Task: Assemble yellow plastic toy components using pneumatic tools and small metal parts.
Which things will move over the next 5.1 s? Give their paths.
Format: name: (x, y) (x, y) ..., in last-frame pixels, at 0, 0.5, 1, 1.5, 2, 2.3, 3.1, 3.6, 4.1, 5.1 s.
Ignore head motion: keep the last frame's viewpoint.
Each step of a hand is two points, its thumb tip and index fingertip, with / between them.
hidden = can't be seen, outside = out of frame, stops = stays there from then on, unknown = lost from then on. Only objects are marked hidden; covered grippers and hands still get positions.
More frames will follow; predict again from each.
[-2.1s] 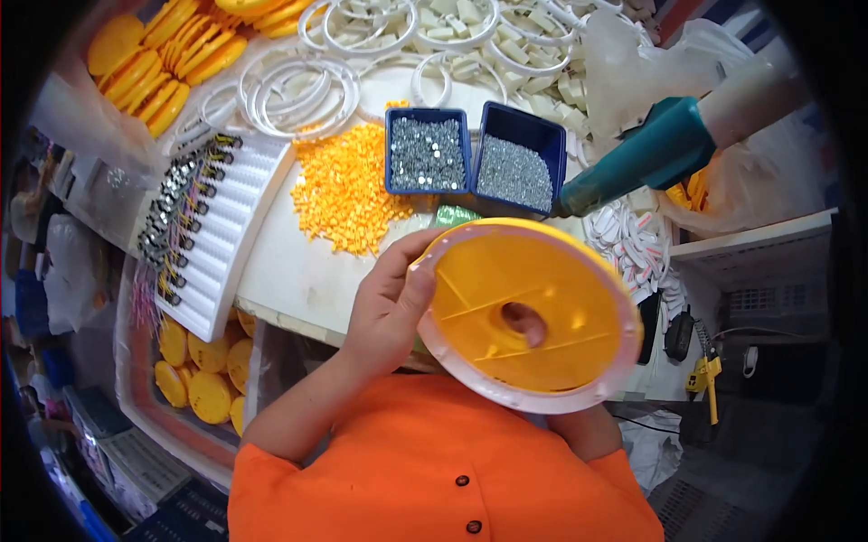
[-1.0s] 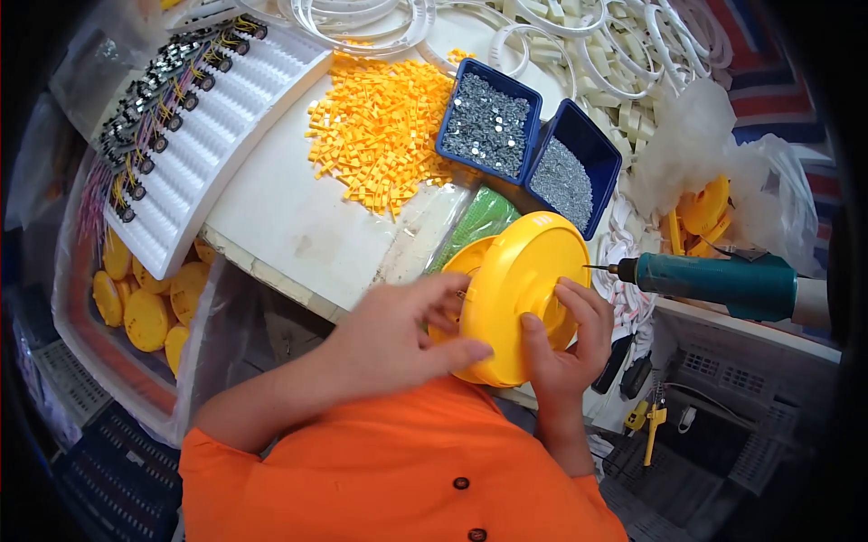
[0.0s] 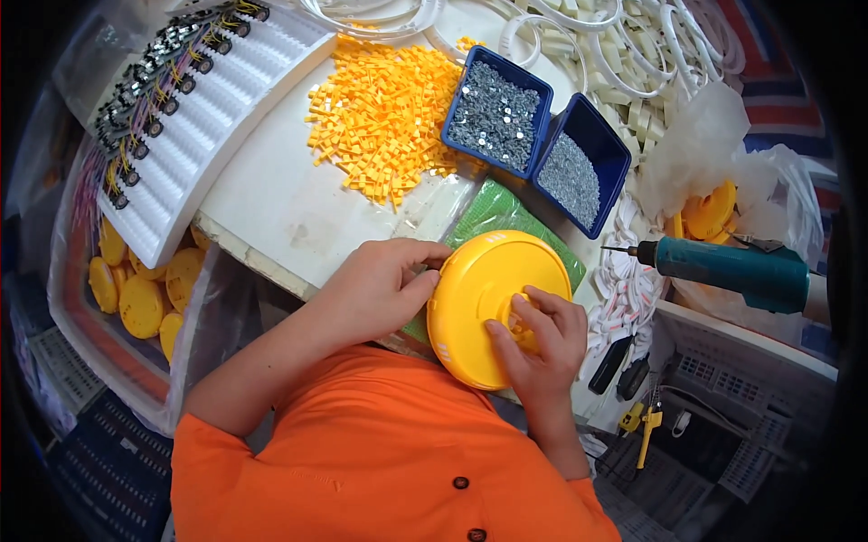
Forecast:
yellow round toy cover with center hole and white ring: (502, 308) (499, 298) (504, 329) hidden hidden hidden hidden hidden hidden hidden
yellow round toy base with battery compartment: (437, 322) (440, 313) (516, 276) (578, 310) (509, 288) stops
left hand: (430, 277)/(445, 258) (453, 283)/(447, 251) (467, 314)/(461, 263) (499, 334)/(566, 271) (433, 318)/(461, 310) (459, 320)/(490, 306) (548, 177)/(554, 163) (555, 180)/(556, 168) (555, 175)/(560, 166) (468, 301)/(480, 290)
right hand: (494, 326)/(517, 303) (496, 324)/(514, 306) (572, 311)/(563, 285) (575, 375)/(603, 322) (535, 334)/(542, 324) (579, 194)/(586, 180) (579, 192)/(582, 181) (594, 238)/(599, 224) (565, 294)/(565, 288) (582, 200)/(588, 191)

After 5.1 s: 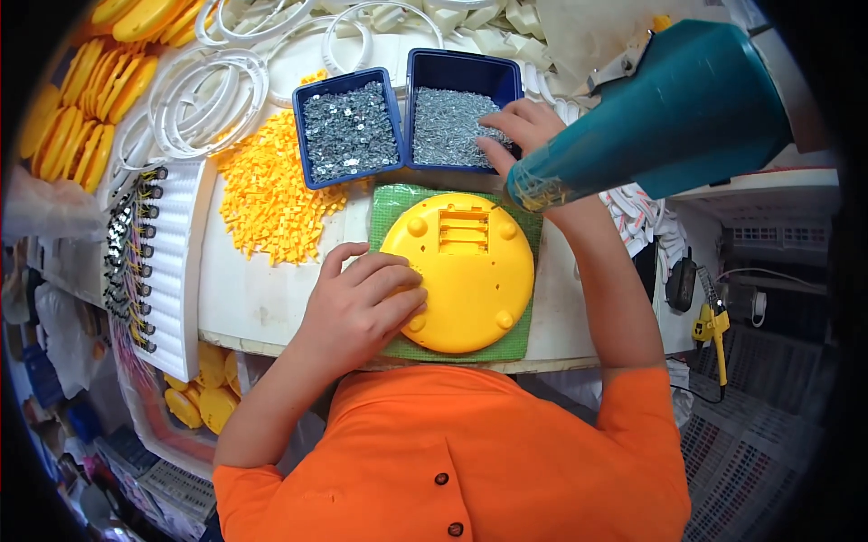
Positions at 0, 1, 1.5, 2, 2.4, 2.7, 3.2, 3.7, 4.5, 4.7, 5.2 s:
left hand: (413, 308)/(414, 294) (436, 156)/(439, 138) (417, 350)/(413, 295) (471, 146)/(473, 130) (450, 140)/(448, 130) (451, 135)/(453, 121) (486, 133)/(478, 130) (505, 133)/(499, 124) (422, 187)/(413, 183) (405, 192)/(400, 186) (419, 200)/(416, 199)
right hand: (491, 143)/(495, 129) (531, 158)/(525, 144) (554, 228)/(556, 217) (551, 232)/(560, 236) (531, 244)/(541, 245) (529, 239)/(537, 239) (564, 222)/(568, 221) (565, 214)/(576, 213) (568, 215)/(571, 207) (563, 220)/(564, 211) (555, 227)/(558, 226)

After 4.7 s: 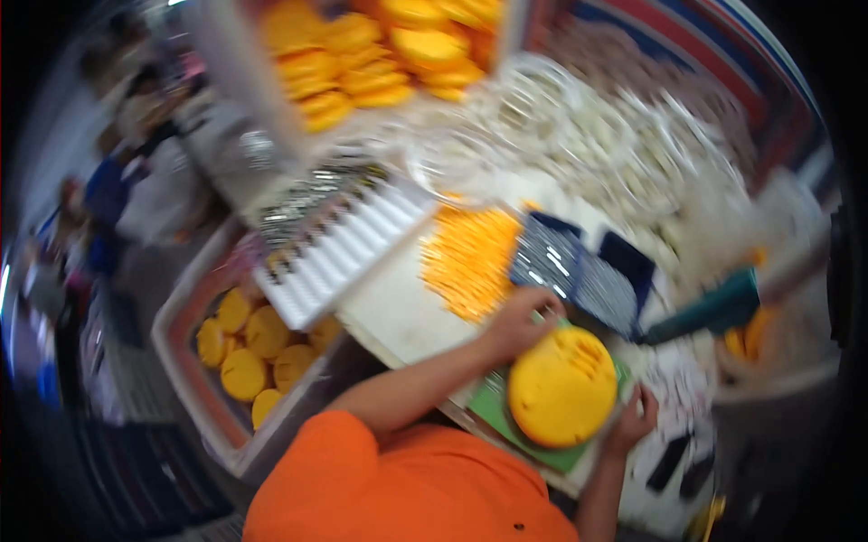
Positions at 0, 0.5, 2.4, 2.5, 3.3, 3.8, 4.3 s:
left hand: (556, 317)/(555, 312) (562, 327)/(558, 326) (543, 331)/(546, 322) (515, 351)/(517, 346) (510, 350)/(525, 330) (591, 288)/(598, 276) (566, 316)/(568, 307)
right hand: (635, 391)/(638, 385) (630, 390)/(632, 390) (623, 326)/(628, 320) (628, 356)/(635, 351) (611, 426)/(612, 421) (634, 413)/(636, 403) (618, 313)/(621, 309)

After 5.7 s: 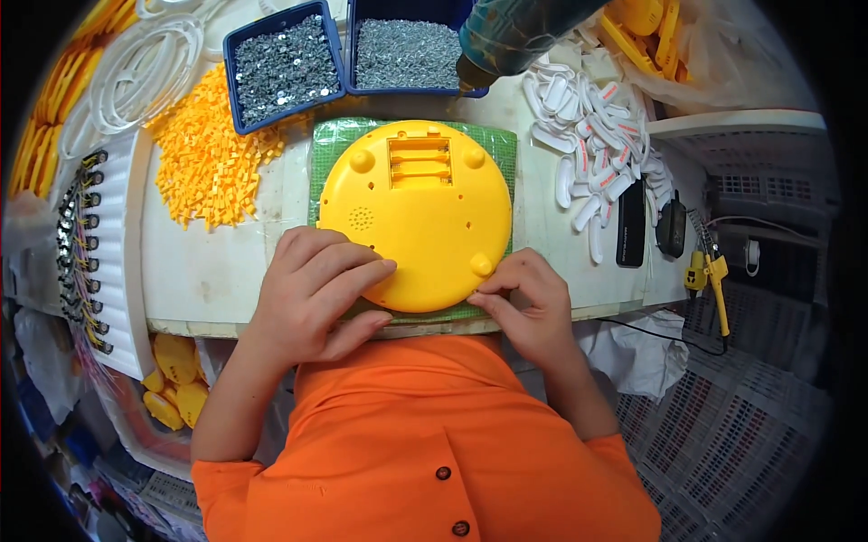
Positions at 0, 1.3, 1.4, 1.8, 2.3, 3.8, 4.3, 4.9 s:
yellow round toy base with battery compartment: (415, 215) (415, 215) (415, 215) (415, 215) (415, 215) (399, 228) (416, 224) (419, 220)
teal power screwdriver: (522, 24) (627, 216) (630, 218) (633, 242) (608, 283) (506, 180) (558, 78) (661, 107)
left hand: (383, 315)/(385, 266) (464, 177)/(442, 140) (463, 179)/(445, 137) (465, 180)/(442, 147) (476, 181)/(451, 149) (380, 220)/(322, 152) (401, 164)/(378, 114) (415, 165)/(401, 122)
right hand: (476, 301)/(488, 289) (647, 214)/(515, 133) (617, 207)/(513, 141) (561, 200)/(500, 158) (437, 270)/(363, 236) (507, 104)/(249, 97) (586, 39)/(381, 22) (727, 140)/outside

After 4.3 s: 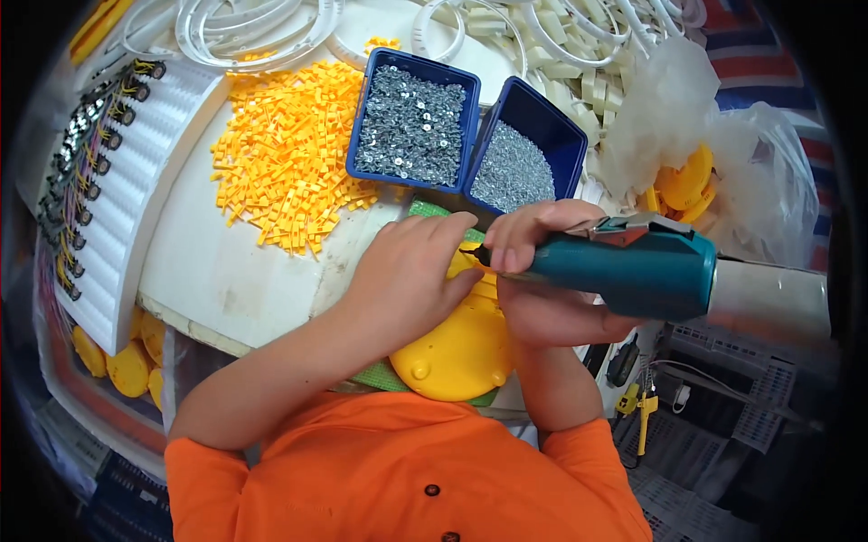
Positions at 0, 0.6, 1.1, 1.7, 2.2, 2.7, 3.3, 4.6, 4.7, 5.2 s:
yellow round toy base with battery compartment: (458, 322) (462, 322) (449, 321) (440, 312) (439, 312) (450, 303) (450, 303) (459, 317) stops
teal power screwdriver: (617, 268) (688, 316) (633, 300) (657, 386) (623, 384) (604, 458) (598, 460) (587, 426) (570, 417) (595, 439)
left hand: (471, 271)/(472, 219) (481, 278)/(489, 238) (513, 305)/(507, 268) (517, 350)/(519, 320) (507, 357)/(517, 325) (462, 381)/(492, 344) (454, 384)/(489, 345) (405, 373)/(420, 348) (403, 369)/(418, 348) (410, 390)/(423, 354)
right hand: (666, 300)/(562, 195) (697, 371)/(658, 230) (657, 328)/(605, 250) (664, 398)/(635, 329) (626, 417)/(601, 332) (607, 466)/(576, 396) (596, 489)/(566, 384) (608, 469)/(554, 339) (576, 441)/(520, 337) (591, 432)/(577, 354)

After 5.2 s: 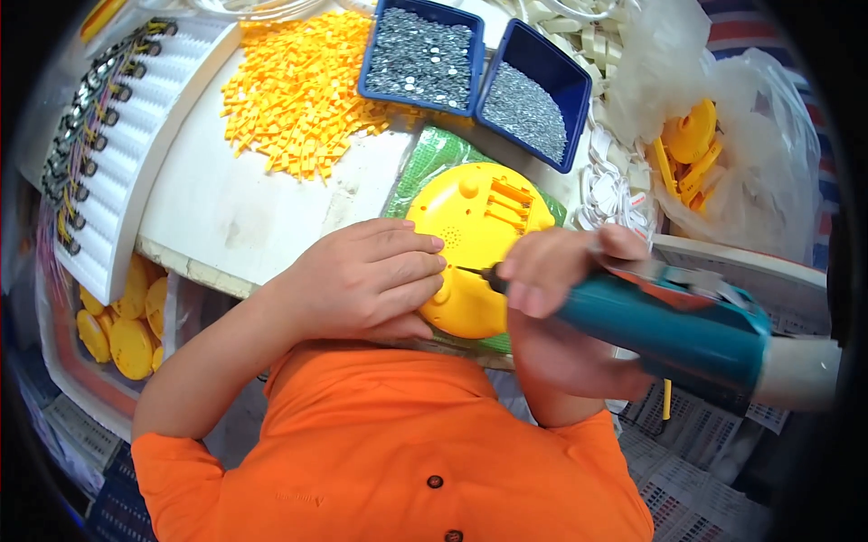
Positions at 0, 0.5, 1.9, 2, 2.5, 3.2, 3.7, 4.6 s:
yellow round toy cover with center hole and white ring: hidden hidden (549, 238) (544, 236) hidden hidden hidden (453, 288)
yellow round toy base with battery compartment: (477, 249) (470, 247) (565, 199) (555, 195) (518, 259) (458, 295) (463, 297) hidden
teal power screwdriver: (651, 322) (668, 283) (696, 70) stops
left hand: (425, 327)/(437, 283) (483, 323)/(505, 257) (513, 245)/(526, 152) (511, 253)/(531, 158) (455, 306)/(485, 296) (403, 370)/(427, 376) (407, 376)/(430, 374) (460, 186)/(451, 191)
right hand: (640, 329)/(611, 222) (676, 326)/(616, 203) (579, 266)/(592, 196) (576, 267)/(590, 200) (563, 323)/(578, 265) (494, 281)/(491, 245) (497, 271)/(497, 232) (520, 227)/(496, 210)

